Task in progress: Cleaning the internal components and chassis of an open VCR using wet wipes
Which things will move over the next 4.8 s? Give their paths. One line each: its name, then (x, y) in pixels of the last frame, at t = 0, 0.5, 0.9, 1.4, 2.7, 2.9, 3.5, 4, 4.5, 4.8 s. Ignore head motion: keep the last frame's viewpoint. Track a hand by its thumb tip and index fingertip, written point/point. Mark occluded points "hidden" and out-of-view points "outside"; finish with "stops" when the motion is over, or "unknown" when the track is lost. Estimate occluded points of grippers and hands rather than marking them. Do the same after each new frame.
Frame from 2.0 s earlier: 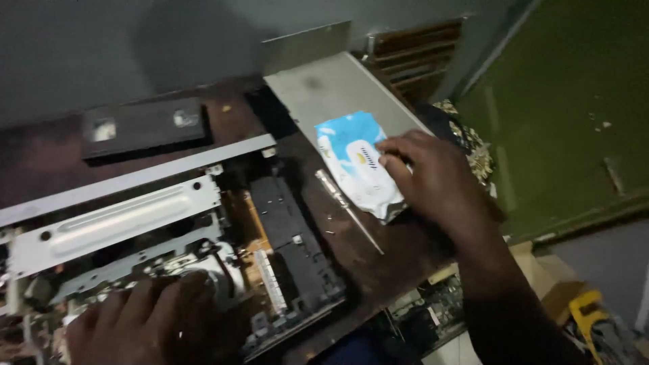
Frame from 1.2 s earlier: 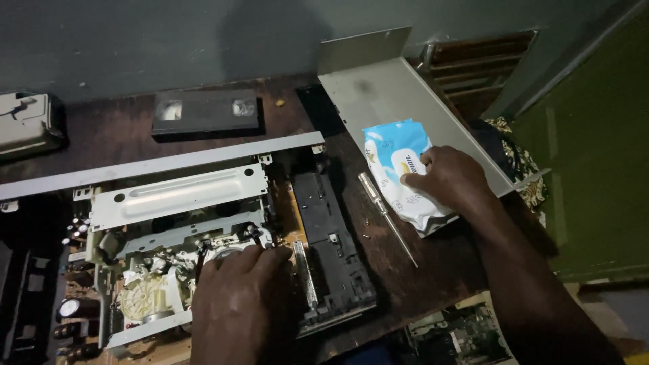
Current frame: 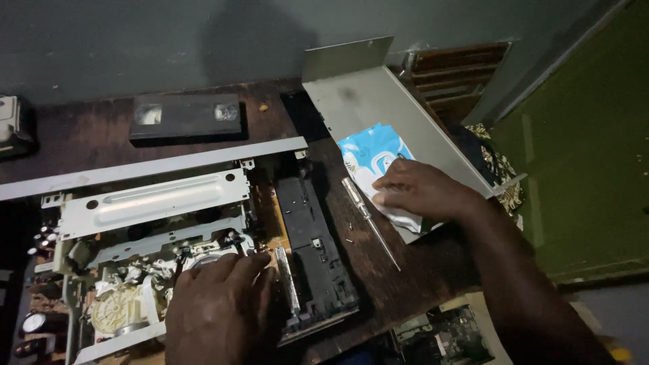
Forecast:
blue and white wet wipes pack: (381, 174) (390, 177) (389, 177) (388, 177) (386, 176) (386, 177) (400, 165) (404, 171) (403, 175) (395, 173)
left hand: (274, 272)/(266, 256) (273, 273)/(264, 254) (273, 271)/(266, 255) (272, 275)/(263, 259) (272, 276)/(264, 260) (272, 274)/(262, 260) (272, 272)/(265, 261) (274, 273)/(264, 261) (384, 174)/(388, 172) (391, 162)/(399, 157)
right hand: (383, 199)/(373, 189) (403, 180)/(386, 159) (396, 174)/(385, 169) (395, 167)/(395, 167) (403, 178)/(414, 174) (400, 177)/(406, 183) (412, 161)/(413, 163) (418, 165)/(409, 165) (401, 171)/(407, 170) (404, 170)/(405, 167)

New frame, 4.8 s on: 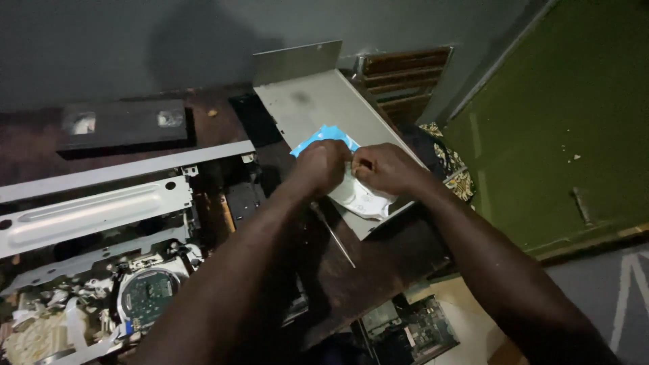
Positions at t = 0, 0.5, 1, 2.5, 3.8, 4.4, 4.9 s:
blue and white wet wipes pack: (347, 174) (349, 175) (354, 180) (264, 195) stops
white wet wipe: hidden (355, 162) (370, 141) (262, 181) (79, 345) (96, 290) (96, 312)
left hand: (342, 164)/(350, 159) (335, 175)/(343, 163) (346, 162)/(345, 146) (272, 182)/(253, 193) (38, 344)/(44, 302) (159, 344)/(132, 328) (198, 329)/(129, 308)
right hand: (355, 171)/(356, 169) (361, 148)/(359, 146) (381, 114)/(378, 114) (285, 190)/(288, 155) (90, 347)/(89, 342) (95, 278)/(74, 270) (114, 287)/(88, 316)

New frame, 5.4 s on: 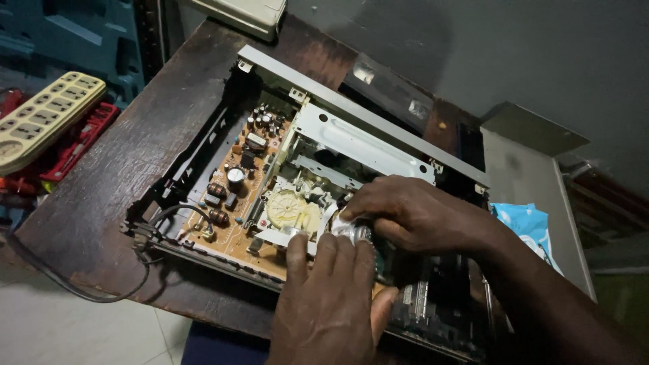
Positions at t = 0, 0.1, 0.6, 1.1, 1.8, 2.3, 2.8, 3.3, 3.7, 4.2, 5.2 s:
left hand: (397, 293)/(363, 237) (394, 293)/(364, 236) (396, 293)/(370, 238) (387, 288)/(370, 241) (392, 296)/(376, 236) (391, 292)/(377, 240) (393, 288)/(377, 239) (390, 280)/(374, 243) (395, 279)/(376, 234) (387, 286)/(374, 242) (389, 294)/(370, 238)
right hand: (379, 220)/(341, 220) (379, 221)/(340, 212) (380, 214)/(340, 194) (383, 214)/(342, 189) (378, 215)/(349, 218) (375, 213)/(351, 219) (372, 222)/(340, 226) (378, 228)/(355, 225) (383, 216)/(341, 200) (387, 226)/(348, 202) (394, 233)/(343, 190)

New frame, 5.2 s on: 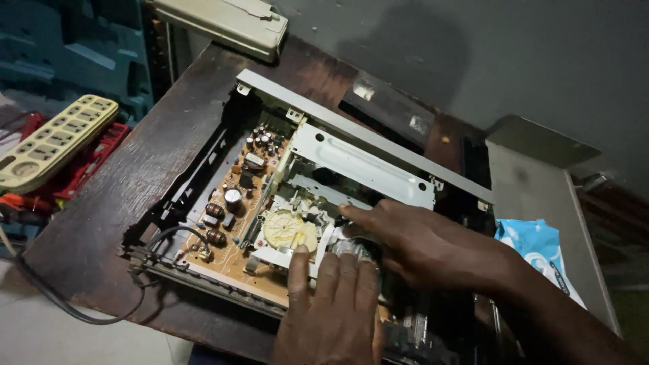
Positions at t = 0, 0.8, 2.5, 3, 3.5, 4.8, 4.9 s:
white wet wipe: (343, 234) (400, 229) hidden hidden hidden (331, 232) (330, 238)
left hand: (385, 318)/(366, 259) (377, 312)/(376, 270) unknown
right hand: (389, 255)/(337, 211) (431, 227)/(408, 170) unknown

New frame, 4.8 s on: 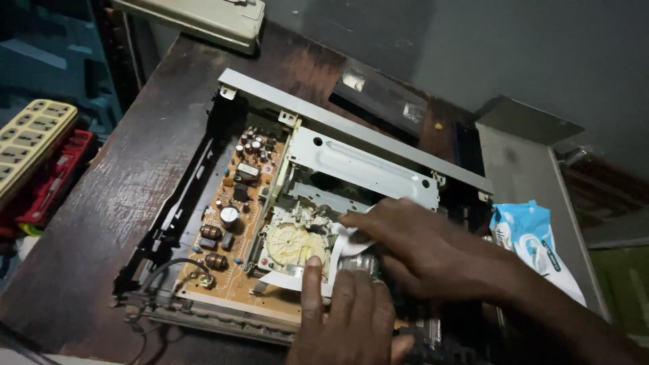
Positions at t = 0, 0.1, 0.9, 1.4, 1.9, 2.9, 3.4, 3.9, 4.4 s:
white wet wipe: (352, 243) (351, 249) (356, 241) (356, 242) (355, 241) (382, 231) (385, 236) (400, 227) (419, 211)
left hand: (413, 336)/(374, 281) (411, 331)/(373, 282) (409, 330)/(377, 278) (411, 329)/(378, 280) (412, 331)/(379, 283) (406, 323)/(379, 281) outside/(373, 280) outside/(368, 290) outside/(370, 288)
right hand: (380, 258)/(338, 224) (375, 262)/(334, 223) (383, 241)/(346, 193) (382, 253)/(368, 259) (368, 248)/(384, 248) (405, 254)/(391, 247) (413, 267)/(384, 244) (419, 225)/(410, 220) (452, 203)/(427, 188)

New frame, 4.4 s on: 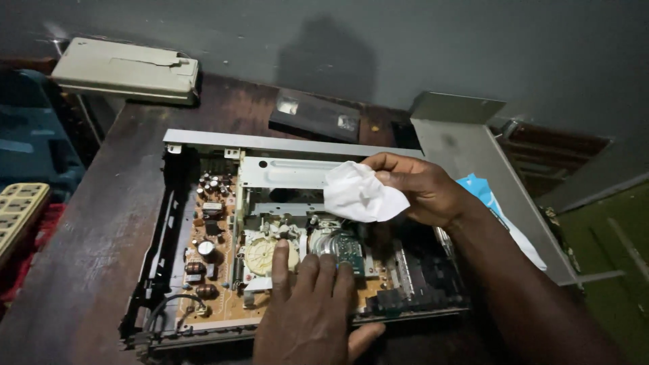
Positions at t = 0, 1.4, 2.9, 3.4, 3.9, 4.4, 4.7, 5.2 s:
white wet wipe: (361, 193) (326, 238) (354, 231) (381, 211) (384, 227) (395, 226) (392, 224) (371, 201)
left hand: (382, 331)/(345, 269) (380, 335)/(345, 268) (382, 323)/(345, 266) (387, 318)/(356, 274) (360, 250)/(348, 243) (348, 251)/(345, 260) (348, 260)/(343, 258) (334, 285)/(330, 253)
right hand: (381, 178)/(362, 173) (347, 241)/(319, 213) (367, 233)/(352, 211) (411, 205)/(386, 186) (407, 223)/(375, 197) (424, 226)/(387, 176) (423, 226)/(385, 172) (382, 203)/(362, 197)

